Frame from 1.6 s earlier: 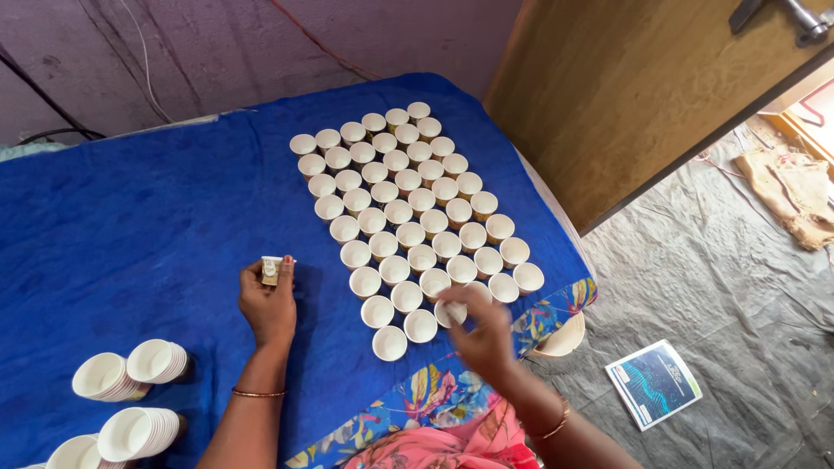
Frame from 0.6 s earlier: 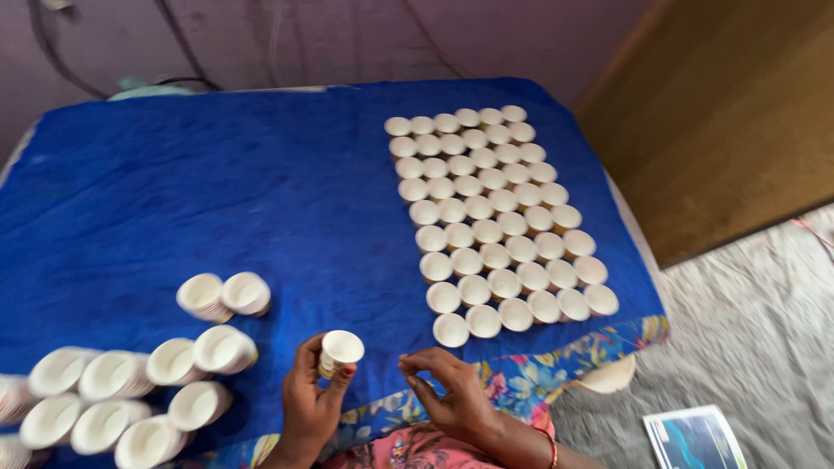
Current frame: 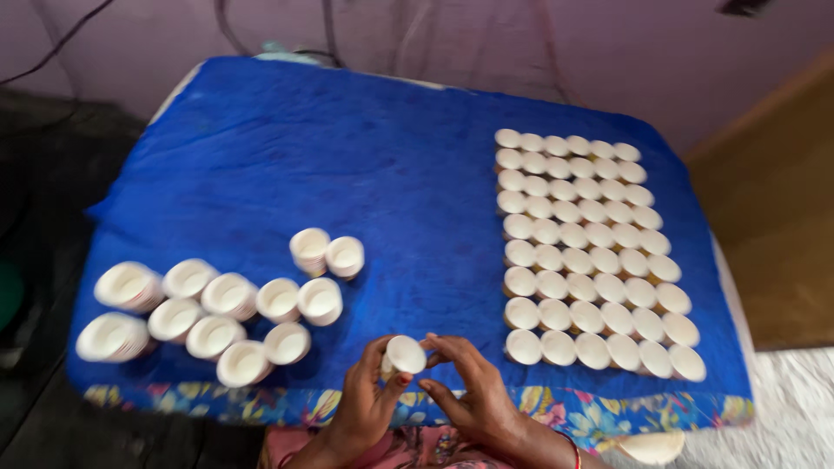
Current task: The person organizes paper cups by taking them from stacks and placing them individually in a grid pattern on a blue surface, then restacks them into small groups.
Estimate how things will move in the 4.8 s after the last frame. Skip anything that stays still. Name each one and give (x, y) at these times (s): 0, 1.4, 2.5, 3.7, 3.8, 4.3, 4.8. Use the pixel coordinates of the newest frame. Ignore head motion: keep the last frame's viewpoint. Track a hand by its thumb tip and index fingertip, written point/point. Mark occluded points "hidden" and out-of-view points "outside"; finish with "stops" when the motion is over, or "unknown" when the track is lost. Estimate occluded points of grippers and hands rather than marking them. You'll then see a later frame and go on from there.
short stack of printed paper cups: (403, 358) (337, 339) (237, 331) hidden hidden hidden hidden
stack of paper cups: (112, 337) (112, 337) (112, 337) (130, 329) stops
stack of paper cups: (190, 279) (190, 279) (190, 279) (190, 279) (190, 279) (219, 265) (199, 271)
left hand: (410, 372)/(401, 340) (307, 391)/(262, 350) (142, 370)/(47, 366) (176, 318)/(91, 310) (176, 317)/(93, 309) stops
right hand: (423, 384)/(430, 337) (347, 362)/(349, 343) (254, 352)/(244, 336) (172, 264)/(154, 255) (178, 255)/(161, 239) (219, 256)/(217, 240) (202, 264)/(204, 247)

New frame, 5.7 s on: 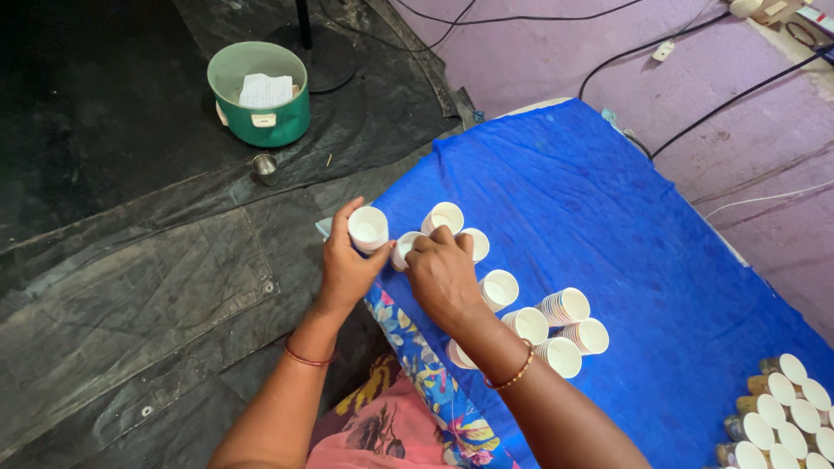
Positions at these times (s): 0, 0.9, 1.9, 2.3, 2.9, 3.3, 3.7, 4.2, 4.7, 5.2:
stack of paper cups: (367, 229) (420, 326) (421, 312) (420, 319) (414, 319) (411, 321) (430, 339) (465, 414) (479, 400) (468, 396)
stack of paper cups: (461, 308) (461, 308) (441, 265) (442, 261) (428, 264) stops
stack of paper cups: (460, 353) (468, 342) (454, 301) stops
stack of paper cups: (496, 289) (496, 289) (496, 289) (496, 289) (496, 289) (493, 283) (491, 280) (484, 273) stops
stack of paper cups: (525, 327) (525, 327) (525, 327) (525, 327) (525, 327) (525, 327) (525, 327) (525, 327) (505, 312) (490, 307)
stack of paper cups: (559, 357) (559, 357) (559, 357) (559, 357) (559, 357) (559, 357) (559, 357) (559, 357) (559, 357) (578, 360)
left hand: (394, 242)/(361, 199) (436, 351)/(435, 301) (439, 326)/(422, 283) (439, 335)/(421, 291) (435, 335)/(415, 292) (432, 335)/(412, 295) (448, 353)/(432, 309) (471, 438)/(476, 383) (452, 415)/(474, 383) (449, 412)/(475, 368)
right hand: (415, 269)/(414, 271) (473, 351)/(484, 312) (457, 298)/(446, 272) (466, 296)/(452, 255) (435, 281)/(430, 238) (471, 270)/(468, 244) (508, 275)/(499, 263) (523, 311)/(526, 289) (511, 307)/(511, 303) (553, 348)/(529, 319)

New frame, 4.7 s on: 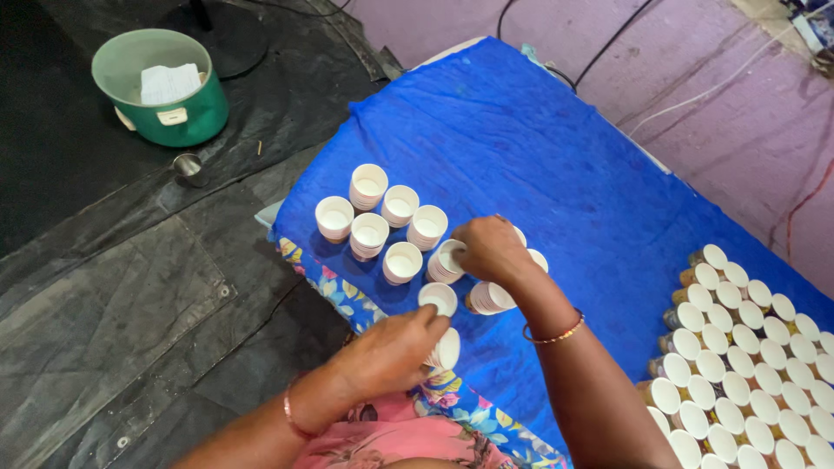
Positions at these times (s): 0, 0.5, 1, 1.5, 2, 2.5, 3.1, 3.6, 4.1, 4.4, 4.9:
stack of paper cups: (442, 349) (427, 349) (415, 354) (410, 355) (406, 348) (400, 348) (466, 364) (650, 440) (657, 417) (637, 381) (612, 345)
stack of paper cups: (490, 297) (493, 291) (452, 303) (443, 312) stops
stack of paper cups: (537, 262) (537, 262) (537, 262) (518, 263) (457, 279) stops
stack of paper cups: (517, 236) (517, 236) (517, 236) (517, 236) (517, 236) (472, 235) (449, 242) stops
paper cup: hidden hidden hidden hidden hidden hidden hidden hidden hidden (678, 384) (722, 254)
left hand: (421, 370)/(435, 335) (415, 368)/(430, 321) (416, 371)/(422, 330) (412, 372)/(416, 327) (402, 379)/(411, 317) (396, 375)/(408, 314) (485, 411)/(479, 333) outside/(667, 424) (655, 445)/(675, 404) (643, 403)/(650, 362) (627, 359)/(623, 329)
right hand: (461, 254)/(461, 250) (504, 282)/(478, 261) (460, 291)/(453, 284) (525, 260)/(528, 248) (485, 259)/(490, 270) (483, 232)/(476, 223) (511, 248)/(517, 244) (699, 461)/(690, 440) (668, 419)/(668, 409) (655, 378)/(649, 372) (729, 263)/(732, 259)

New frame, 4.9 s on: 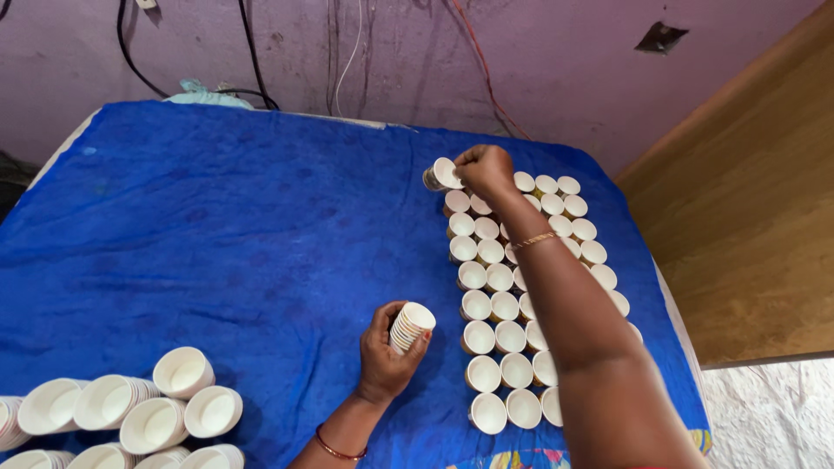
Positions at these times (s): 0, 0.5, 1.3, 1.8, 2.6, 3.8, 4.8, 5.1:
paper cup: (443, 175) (427, 175) (423, 177) (426, 175) (433, 181) stops
paper cup: hidden hidden hidden hidden (429, 309) (433, 201) stops
right hand: (457, 173)/(458, 167) (437, 168)/(434, 162) (443, 190)/(432, 182) (441, 185)/(434, 176) (442, 321)/(438, 312) (440, 213)/(438, 201) (442, 251)/(441, 245) (447, 246)/(446, 242)

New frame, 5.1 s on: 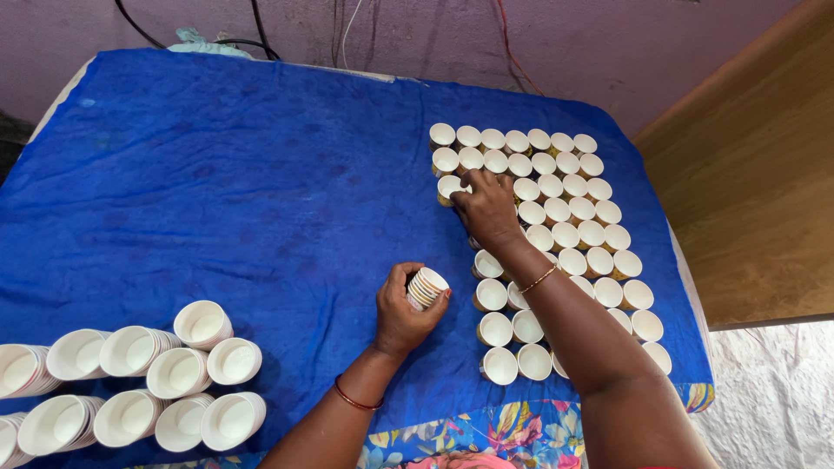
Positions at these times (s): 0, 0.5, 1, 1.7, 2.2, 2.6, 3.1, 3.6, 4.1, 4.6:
right hand: (455, 205)/(455, 201) (449, 255)/(453, 249) (454, 248)/(455, 239) (452, 208)/(443, 201) (456, 220)/(448, 216) (457, 296)/(455, 287) (458, 237)/(457, 233) (462, 257)/(462, 252) (476, 267)/(478, 261) (466, 260)/(465, 254)

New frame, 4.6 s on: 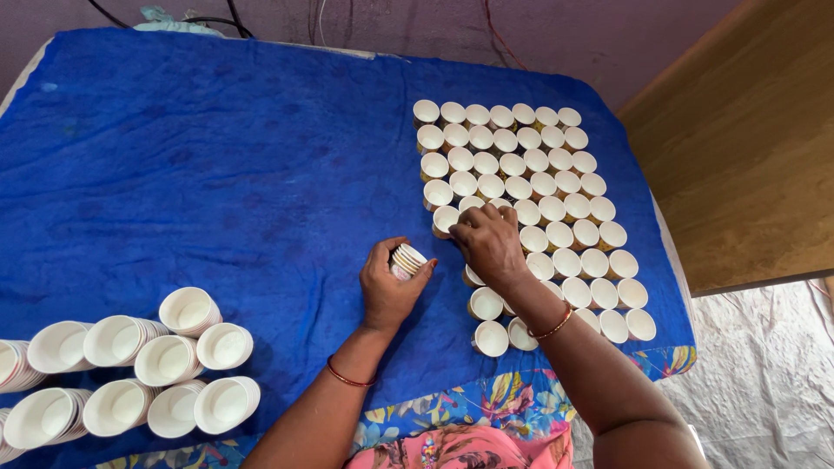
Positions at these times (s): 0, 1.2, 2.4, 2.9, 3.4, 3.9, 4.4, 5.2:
stack of paper cups: (407, 262) (396, 255) (433, 276) (436, 277) (396, 256) (399, 255) (402, 255) (411, 257)
paper cup: hidden (470, 243) (452, 247) stops
left hand: (432, 262)/(403, 240) (423, 250)/(389, 237) (450, 286)/(432, 256) (451, 288)/(435, 257) (417, 256)/(387, 236) (420, 257)/(392, 234) (421, 258)/(397, 232) (430, 263)/(403, 236)
right hand: (454, 239)/(452, 233) (478, 259)/(479, 254) (448, 291)/(450, 280) (452, 292)/(453, 282) (461, 301)/(461, 296) (453, 300)/(455, 294) (473, 284)/(470, 278) (460, 299)/(462, 286)

